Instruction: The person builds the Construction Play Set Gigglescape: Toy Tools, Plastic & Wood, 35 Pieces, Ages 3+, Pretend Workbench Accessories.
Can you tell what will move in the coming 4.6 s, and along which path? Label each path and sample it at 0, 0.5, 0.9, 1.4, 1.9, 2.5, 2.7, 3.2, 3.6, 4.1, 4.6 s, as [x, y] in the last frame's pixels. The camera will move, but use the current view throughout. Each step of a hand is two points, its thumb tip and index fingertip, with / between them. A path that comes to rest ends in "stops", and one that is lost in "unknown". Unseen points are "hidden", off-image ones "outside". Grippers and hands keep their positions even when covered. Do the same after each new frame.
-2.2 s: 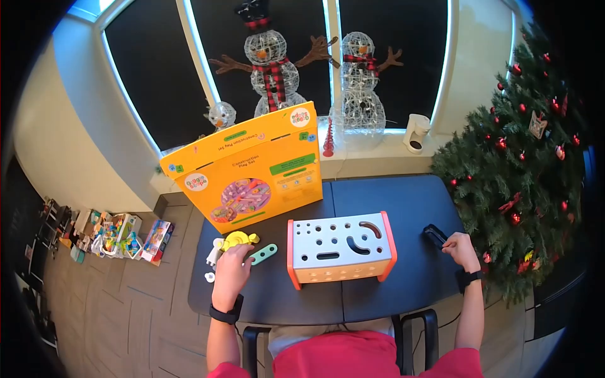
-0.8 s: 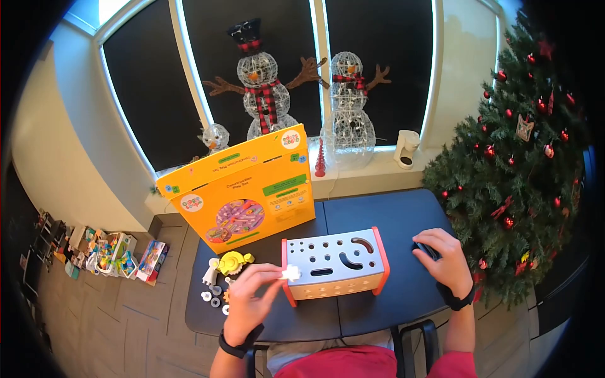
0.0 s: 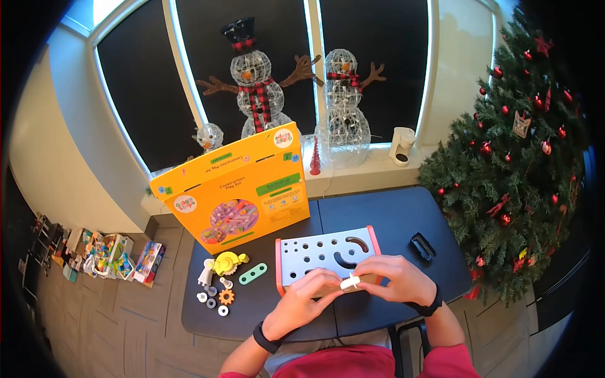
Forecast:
white toy bolt: [350, 283] [366, 264] [371, 257] [372, 259] stops
left hand: [340, 293]/[337, 282] [286, 273]/[279, 259] [284, 266]/[277, 271] [285, 265]/[282, 271] [285, 266]/[286, 271] [286, 271]/[288, 266] [288, 272]/[285, 257] stops
right hand: [360, 286]/[358, 275] [376, 265]/[372, 256] [382, 257]/[377, 250] [383, 257]/[375, 254] [377, 260]/[368, 259] [368, 265]/[372, 258] [364, 263]/[379, 257] [371, 253]/[386, 263] [377, 268]/[368, 263] [371, 259]/[380, 261] [372, 268]/[368, 263]

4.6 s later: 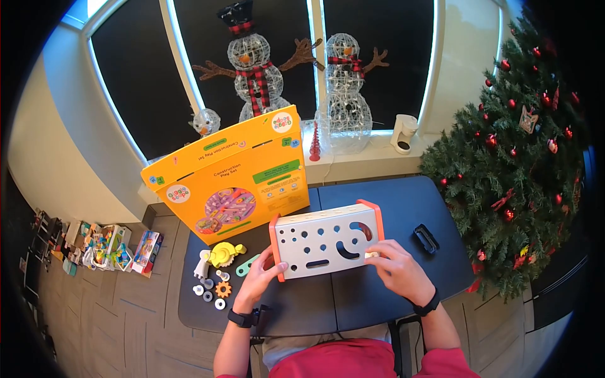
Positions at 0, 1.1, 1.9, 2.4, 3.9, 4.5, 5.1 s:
right hand: [375, 263]/[371, 258] [376, 262]/[372, 257] [379, 252]/[385, 254] [371, 258]/[377, 253] [374, 256]/[382, 254] [368, 259]/[380, 256] [368, 260]/[372, 252]

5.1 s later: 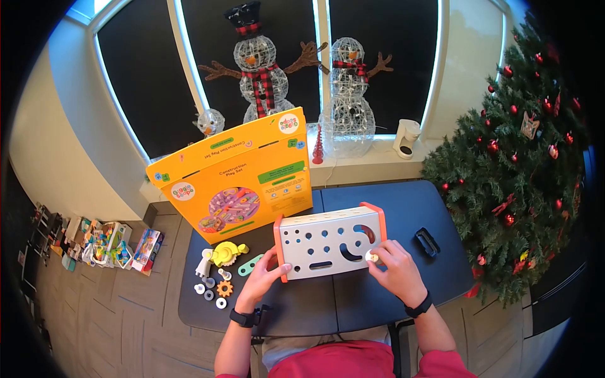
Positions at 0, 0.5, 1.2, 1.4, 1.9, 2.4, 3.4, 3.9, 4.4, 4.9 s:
white toy bolt: [372, 255] [371, 253] [371, 249] [371, 249] [375, 249] [378, 248] [377, 246] [378, 242] [375, 226] [372, 209]
left hand: [290, 264]/[285, 245] [291, 262]/[284, 245] [289, 258]/[285, 244] [288, 256]/[287, 244] [287, 254]/[288, 251] [287, 255]/[293, 255] [290, 278]/[291, 255] [297, 284]/[293, 257] [287, 263]/[286, 263] [282, 255]/[286, 258]
right hand: [371, 261]/[374, 254] [371, 258]/[375, 251] [375, 262]/[382, 227] [378, 259]/[381, 225] [385, 261]/[386, 228] [388, 260]/[387, 229] [386, 263]/[387, 235] [384, 263]/[385, 242] [384, 264]/[389, 234] [389, 253]/[392, 227]

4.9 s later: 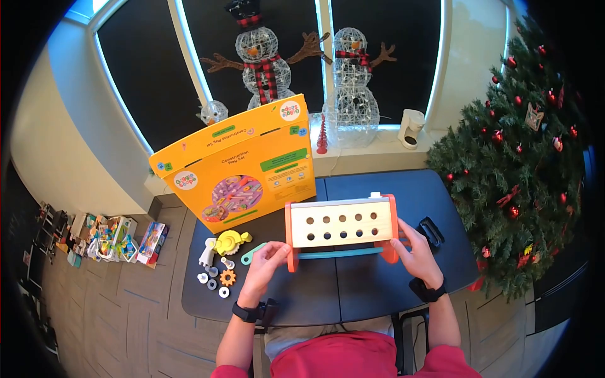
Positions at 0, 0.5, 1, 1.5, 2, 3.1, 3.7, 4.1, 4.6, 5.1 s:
white toy bolt: [203, 277] [203, 277] [203, 277] [203, 277] hidden [204, 277] [201, 276] [202, 257] [268, 252] [286, 246]
left hand: [285, 242]/[288, 245] [292, 245]/[295, 242] [292, 242]/[297, 244] [291, 247]/[297, 250] [229, 246]/[225, 247] [203, 279]/[198, 272] [202, 279]/[196, 274] [203, 261]/[196, 254] [268, 252]/[264, 247] [288, 245]/[285, 241]
right hand: [392, 241]/[395, 214] [396, 224]/[392, 208] [398, 213]/[390, 206] [398, 213]/[390, 212] [410, 218]/[408, 210] [339, 261]/[340, 256] [335, 265]/[334, 259] [330, 267]/[328, 261] [334, 267]/[332, 260] [329, 268]/[328, 262]

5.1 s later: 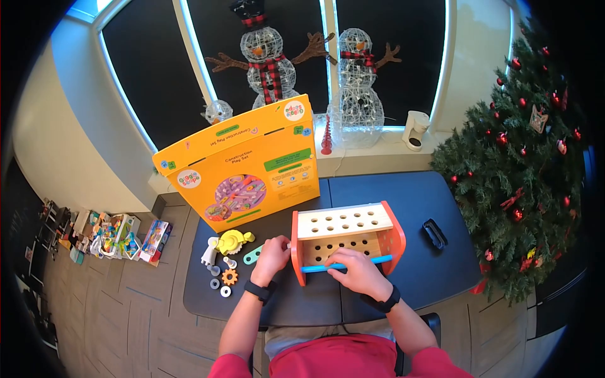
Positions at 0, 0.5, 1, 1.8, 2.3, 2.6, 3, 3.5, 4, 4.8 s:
white toy nut: [225, 291] [225, 291] [225, 291] [227, 290] [235, 287] [275, 281] [299, 277] [311, 281] [314, 260] hidden
left hand: [290, 245]/[288, 241] [294, 247]/[296, 237] [277, 257]/[275, 243] [231, 294]/[222, 287] [241, 292]/[230, 281] [278, 286]/[272, 275] [298, 281]/[295, 269] [308, 278]/[288, 236] [313, 268]/[304, 243] [313, 271]/[304, 246]
right hand: [331, 269]/[330, 263] [330, 269]/[330, 263] [330, 279]/[329, 275] unknown

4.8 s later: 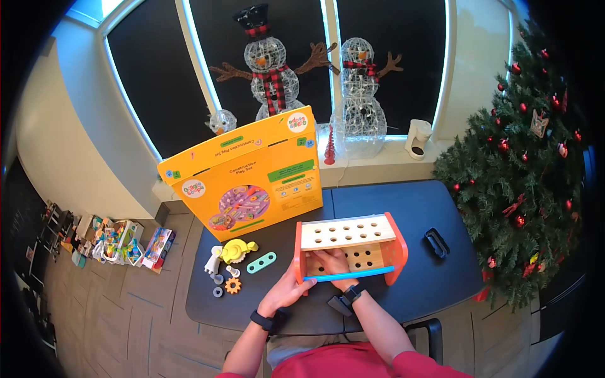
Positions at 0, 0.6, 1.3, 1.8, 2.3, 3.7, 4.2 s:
right hand: [316, 246]/[313, 238] [312, 251]/[312, 244] [311, 252]/[310, 245] [312, 252]/[309, 251] stops

